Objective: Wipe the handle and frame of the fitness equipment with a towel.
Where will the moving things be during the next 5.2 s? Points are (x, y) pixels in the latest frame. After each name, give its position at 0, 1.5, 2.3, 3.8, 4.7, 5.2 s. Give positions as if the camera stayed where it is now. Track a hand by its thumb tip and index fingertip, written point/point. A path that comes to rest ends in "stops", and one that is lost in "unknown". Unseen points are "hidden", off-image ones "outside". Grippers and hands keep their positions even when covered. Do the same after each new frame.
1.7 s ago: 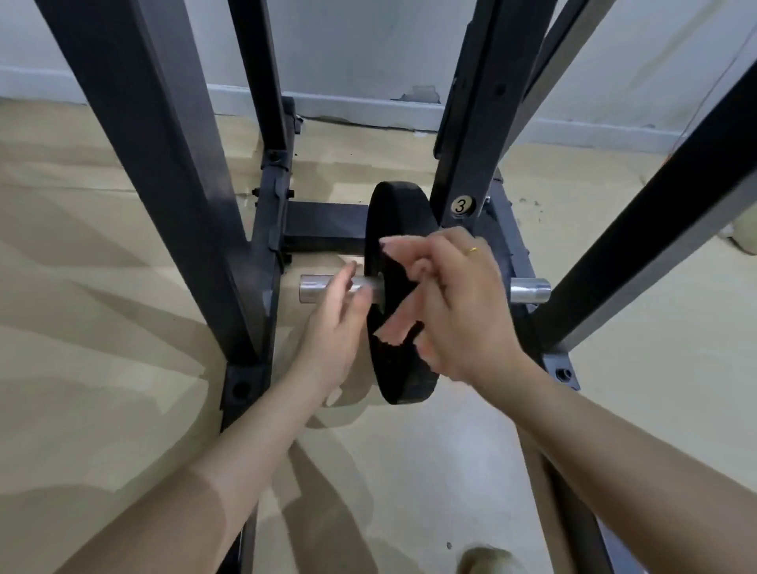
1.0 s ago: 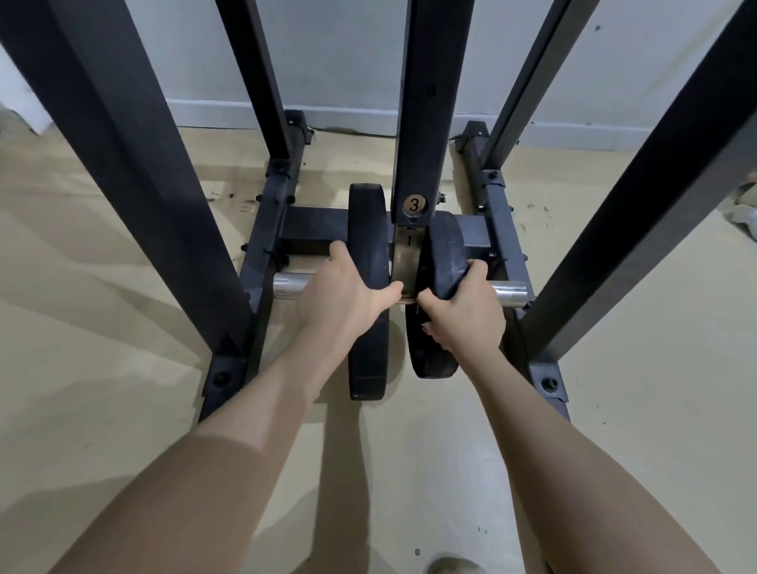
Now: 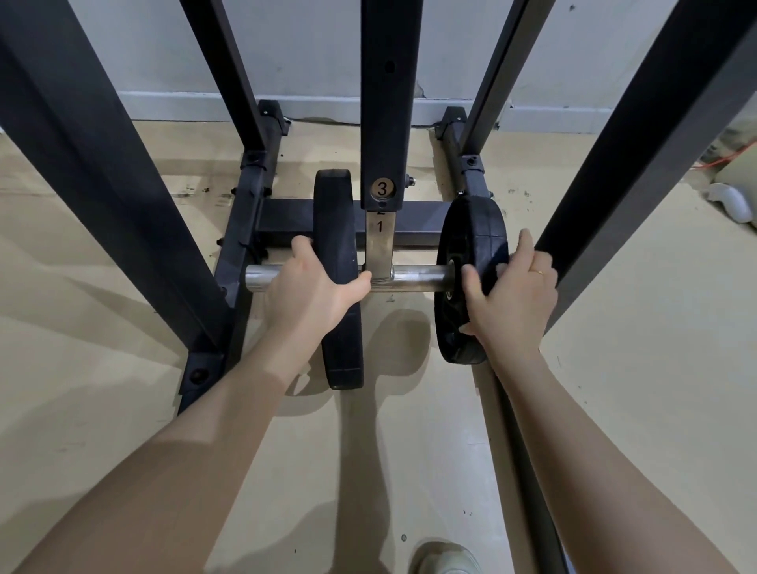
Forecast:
pink towel: hidden (384, 293) (470, 249) (361, 275) hidden hidden
smaller black weight plate: (472, 279) (475, 278) (457, 281) (409, 288) stops
left hand: (367, 267)/(312, 245) (352, 275)/(311, 207) (373, 283)/(304, 212) (171, 383)/(163, 329) unknown
right hand: (471, 264)/(518, 236) (396, 293)/(402, 274) (433, 263)/(464, 258) (350, 242)/(368, 239) unknown

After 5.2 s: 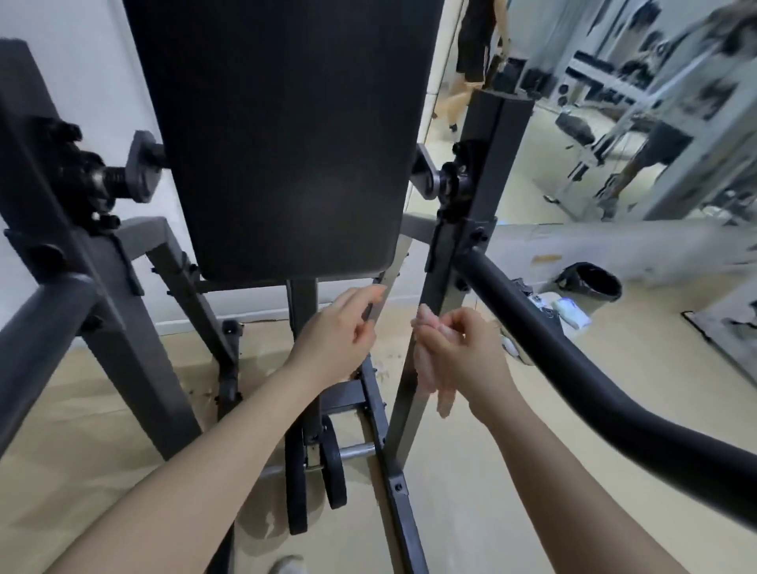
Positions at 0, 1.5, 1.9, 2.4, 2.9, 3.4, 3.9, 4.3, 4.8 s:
pink towel: (431, 353) (524, 321) (579, 409) (706, 462) outside hidden hidden hidden hidden
left hand: (368, 319)/(385, 286) (476, 319)/(527, 292) (532, 403)/(597, 367) (615, 457)/(701, 393) outside unknown
right hand: (411, 322)/(428, 336) (543, 358)/(551, 334) (616, 440)/(614, 397) outside outside unknown

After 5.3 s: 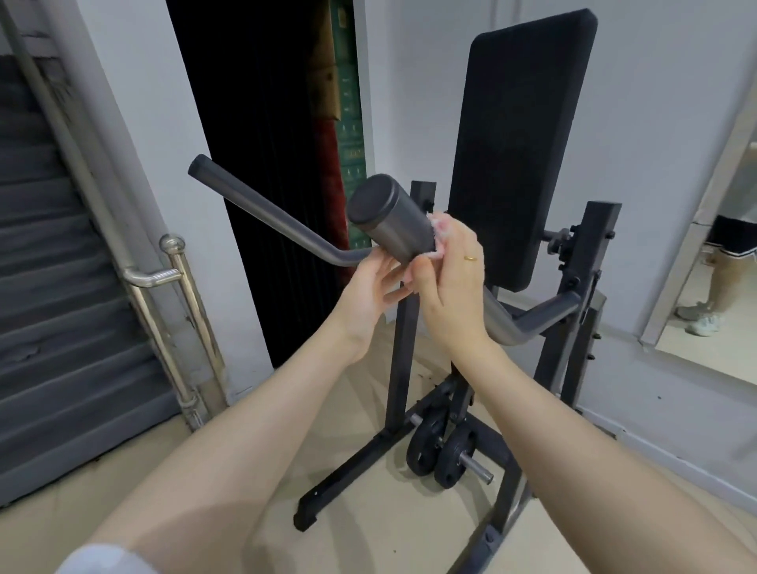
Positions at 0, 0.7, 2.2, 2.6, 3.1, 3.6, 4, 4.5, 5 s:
pink towel: (435, 237) (454, 278) (512, 322) (518, 322) (541, 303) (552, 300) (552, 306) (526, 319) (448, 275)
left hand: (387, 243)/(425, 240) (414, 291)/(429, 277) (505, 334)/(493, 313) (495, 335)/(478, 319) (542, 347)/(549, 353) (528, 350)/(519, 320) (531, 347)/(520, 320) (518, 335)/(506, 323) (475, 299)/(455, 261)
right hand: (421, 249)/(424, 219) (431, 297)/(448, 266) (525, 350)/(503, 324) (528, 334)/(513, 325) (552, 302)/(534, 308) (560, 306)/(539, 303) (554, 317)/(539, 303) (527, 325)/(513, 325) (454, 298)/(439, 245)

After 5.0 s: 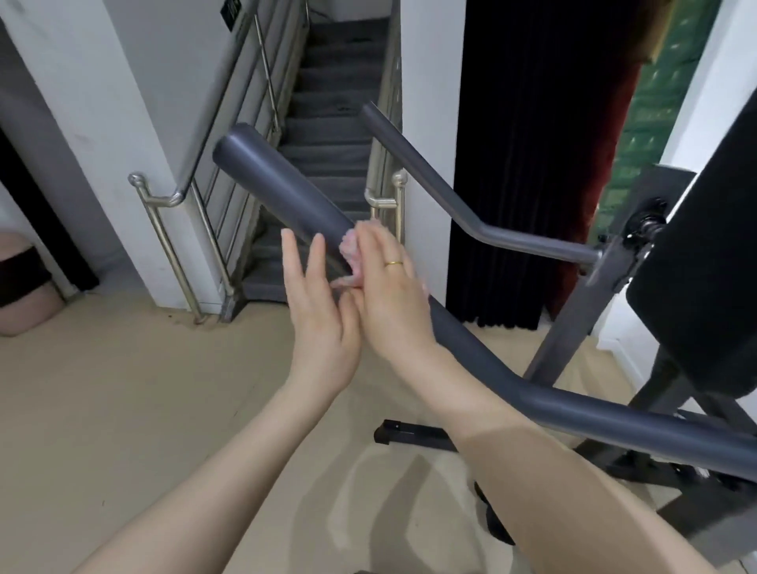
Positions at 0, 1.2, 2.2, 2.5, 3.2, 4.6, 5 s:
pink towel: (354, 252) (455, 331) (624, 422) (705, 434) outside outside outside
left hand: (335, 282)/(315, 229) (413, 350)/(409, 328) (603, 430)/(590, 426) (594, 424)/(584, 424) outside outside outside
right hand: (346, 277)/(359, 217) (441, 349)/(454, 311) (612, 454)/(616, 411) (715, 478)/(699, 412) outside outside outside

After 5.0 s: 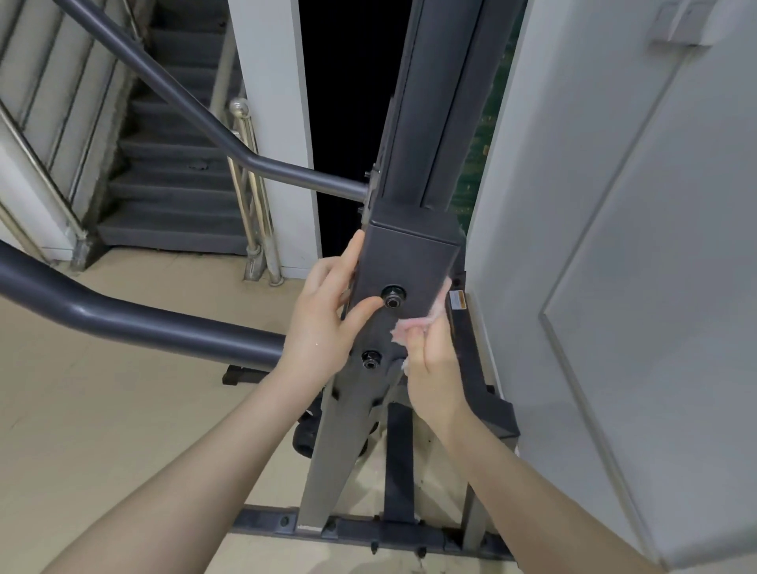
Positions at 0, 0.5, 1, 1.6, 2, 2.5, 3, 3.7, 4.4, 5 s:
pink towel: (420, 321) (427, 332) (363, 288) (359, 327) (380, 328) (395, 359) (396, 359) (358, 488) (349, 357) (359, 359)
left hand: (375, 297)/(349, 226) (377, 297)/(355, 224) (304, 262)/(352, 254) (318, 287)/(358, 271) (334, 301)/(355, 270) (354, 373)/(340, 313) (291, 387)/(338, 318) (296, 369)/(334, 333) (292, 371)/(321, 328) (292, 376)/(323, 325)
right hand: (414, 321)/(435, 271) (423, 331)/(403, 314) (367, 317)/(349, 294) (345, 354)/(338, 319) (355, 356)/(346, 353) (405, 328)/(403, 363) (394, 383)/(384, 355) (323, 507)/(338, 456) (338, 372)/(339, 339) (363, 362)/(352, 352)

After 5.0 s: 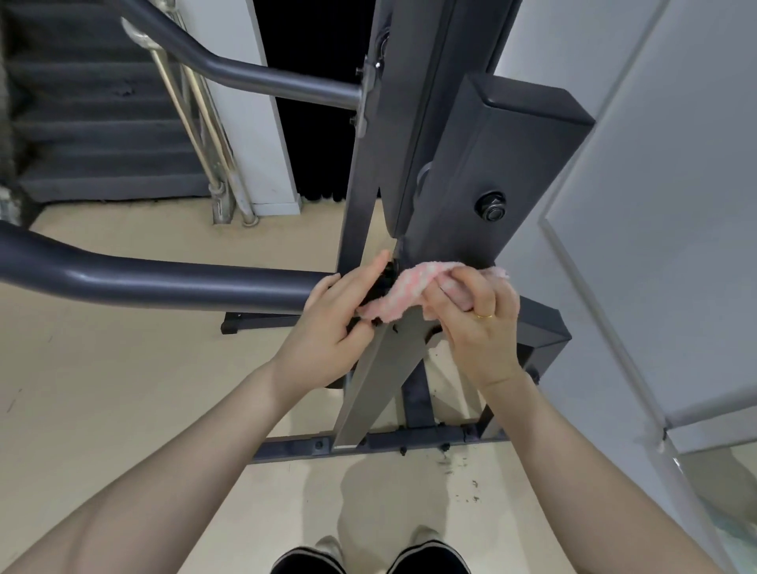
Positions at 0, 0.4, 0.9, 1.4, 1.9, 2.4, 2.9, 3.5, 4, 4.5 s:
pink towel: (423, 288) (438, 337) (442, 344) (409, 305) (410, 318) (415, 285) (417, 300) (408, 307) (425, 298) (395, 342)
left hand: (365, 316)/(388, 254) (368, 343)/(380, 277) (376, 366)/(383, 306) (355, 375)/(377, 327) (358, 382)/(376, 331) (380, 355)/(372, 332) (373, 354)/(374, 333) (375, 358)/(374, 333) (374, 356)/(374, 336) (369, 354)/(371, 341)
right hand: (427, 290)/(416, 281) (445, 327)/(434, 328) (449, 318)/(431, 316) (412, 349)/(410, 308) (369, 351)/(397, 318) (418, 309)/(411, 290) (415, 315)/(412, 292) (426, 316)/(412, 307) (424, 309)/(431, 285) (398, 351)/(392, 343)

